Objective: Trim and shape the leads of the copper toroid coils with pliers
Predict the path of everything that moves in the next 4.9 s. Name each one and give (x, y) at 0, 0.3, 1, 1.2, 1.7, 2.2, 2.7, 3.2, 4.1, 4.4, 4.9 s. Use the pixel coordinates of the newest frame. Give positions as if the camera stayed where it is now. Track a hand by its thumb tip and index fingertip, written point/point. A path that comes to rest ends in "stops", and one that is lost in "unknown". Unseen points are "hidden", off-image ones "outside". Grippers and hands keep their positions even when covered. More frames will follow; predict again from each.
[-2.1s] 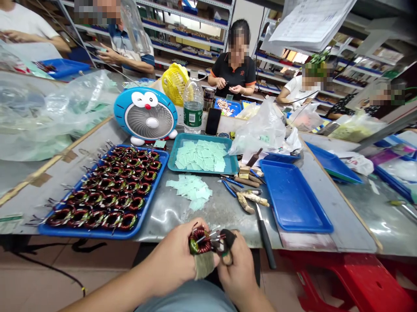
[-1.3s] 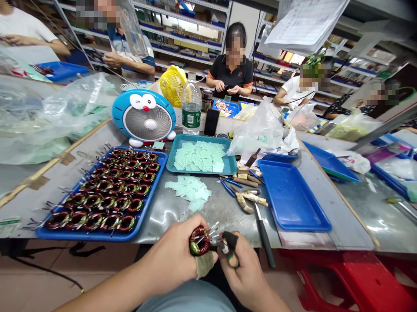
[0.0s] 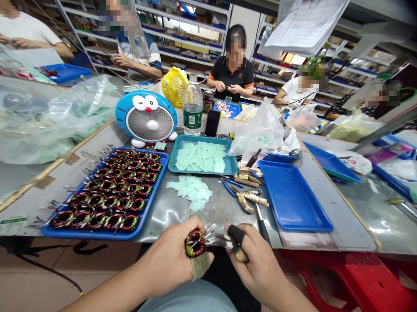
copper toroid coil: (195, 244) (197, 241) (195, 238) (199, 239) (194, 241) (195, 247) (194, 249) (200, 259) (206, 269) (204, 269) (186, 266)
flat-nose pliers with wrapped handles: (232, 245) (233, 243) (230, 245) (228, 249) (226, 241) (220, 236) (226, 243) (226, 248) (234, 256) (233, 255) (222, 251)
left hand: (210, 261)/(201, 248) (211, 260)/(202, 246) (210, 259)/(201, 242) (218, 263)/(207, 242) (205, 268)/(200, 246) (206, 280)/(203, 251) (206, 282)/(200, 258) (210, 303)/(210, 271) outside/(213, 293) outside/(211, 291) outside/(193, 285)
right hand: (238, 250)/(226, 229) (239, 246)/(228, 226) (237, 249)/(227, 237) (223, 255)/(218, 245) (235, 248)/(226, 234) (230, 235)/(222, 235) (231, 248)/(223, 230) (233, 252)/(221, 236) (237, 261)/(226, 250) (234, 261)/(222, 247) (225, 257)/(211, 245)

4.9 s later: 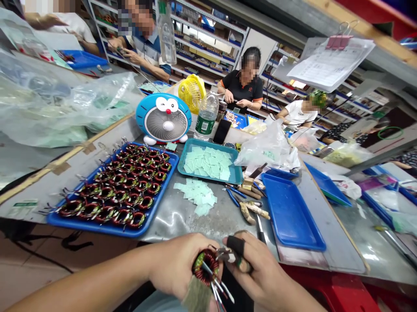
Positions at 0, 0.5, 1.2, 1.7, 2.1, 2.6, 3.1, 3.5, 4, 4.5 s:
copper toroid coil: (206, 267) (189, 267) (190, 266) (195, 258) (195, 261) (203, 279) (199, 268) (202, 261) (207, 276) (208, 274)
flat-nose pliers with wrapped handles: (233, 257) (225, 258) (228, 253) (229, 267) (233, 263) (228, 288) (225, 251) (222, 245) (232, 257) (237, 259)
left hand: outside/(213, 286) outside/(196, 284) outside/(197, 279) (203, 297)/(203, 264) (205, 308)/(203, 270) outside/(214, 288) (205, 311)/(210, 277) outside/(214, 263) outside/(212, 286) outside/(206, 282)
right hand: (235, 264)/(224, 250) (232, 268)/(226, 266) (234, 259)/(222, 250) (240, 270)/(229, 249) (241, 266)/(228, 249) (227, 289)/(226, 267) (236, 257)/(224, 237) (236, 247)/(225, 238) (245, 260)/(243, 265) (245, 267)/(231, 256)

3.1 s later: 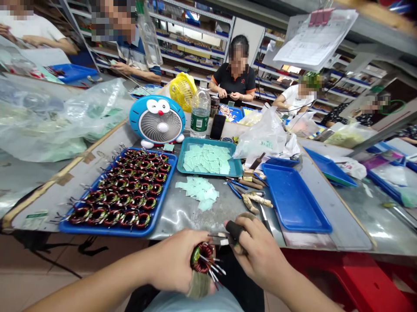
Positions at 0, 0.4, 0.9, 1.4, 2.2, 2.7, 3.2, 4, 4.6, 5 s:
copper toroid coil: (203, 257) (205, 251) (210, 263) (212, 262) (216, 260) (217, 255) (217, 246) (225, 267) (217, 258) (210, 258)
flat-nose pliers with wrapped handles: (228, 240) (225, 235) (235, 245) (240, 247) (239, 247) (243, 240) (247, 250) (245, 271) (248, 260) (252, 263)
left hand: (211, 295)/(214, 265) (213, 301)/(218, 252) (218, 299)/(216, 272) (212, 301)/(210, 268) (216, 292)/(215, 262) (220, 287)/(217, 258) (228, 276)/(224, 251) (247, 301)/(239, 271) (235, 285)/(229, 260) (224, 279)/(220, 259)
right hand: (239, 245)/(225, 227) (239, 236)/(227, 228) (248, 247)/(246, 251) (249, 253)/(234, 244) (249, 253)/(237, 248) (251, 245)/(239, 237) (256, 254)/(244, 233) (241, 276)/(246, 255) (255, 258)/(247, 240) (259, 260)/(250, 241)

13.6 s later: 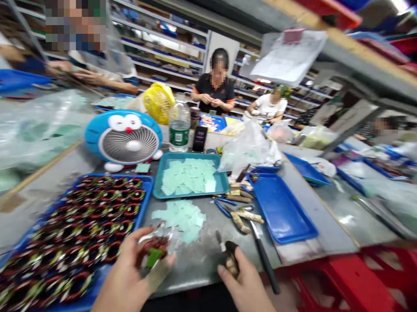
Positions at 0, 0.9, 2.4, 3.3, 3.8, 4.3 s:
copper toroid coil: (153, 254) (140, 261) (164, 267) (169, 283) (171, 290) (170, 276)
flat-nose pliers with wrapped handles: (227, 257) (228, 246) stops
pointed pliers with cream taped handles: (244, 218) (252, 216) (230, 281) (216, 296) (221, 298) (233, 282)
left hand: (172, 256)/(153, 230) (133, 252)/(153, 246) (170, 293)/(179, 254) outside/(188, 262) outside/(184, 278) (191, 296)/(180, 269)
right hand: (221, 268)/(224, 260) (247, 221)/(251, 221) (219, 284)/(214, 276) (213, 307)/(213, 302) (225, 296)/(227, 301) (235, 282)/(238, 289)

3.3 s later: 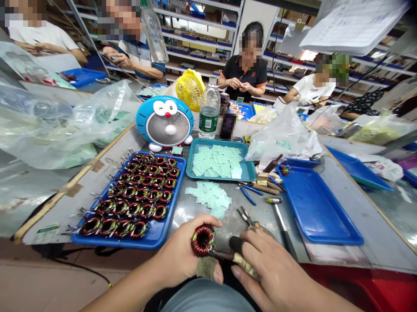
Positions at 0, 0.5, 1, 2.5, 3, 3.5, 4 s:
copper toroid coil: (203, 240) (204, 246) (202, 236) (212, 213) (205, 211) (202, 206) (200, 209)
pointed pliers with cream taped handles: (241, 262) (246, 264) (258, 254) (255, 252) (266, 236) (260, 234) (266, 225)
left hand: (224, 286)/(218, 229) (227, 289)/(214, 240) (220, 255)/(210, 233) (219, 211)/(214, 198) (219, 211)/(210, 199) (217, 209)/(208, 197) (222, 217)/(210, 200)
right hand: (238, 268)/(238, 265) (250, 263)/(252, 267) (260, 255)/(263, 261) (252, 257)/(253, 248) (260, 242)/(265, 241) (255, 237)/(261, 237) (259, 228)/(265, 229)

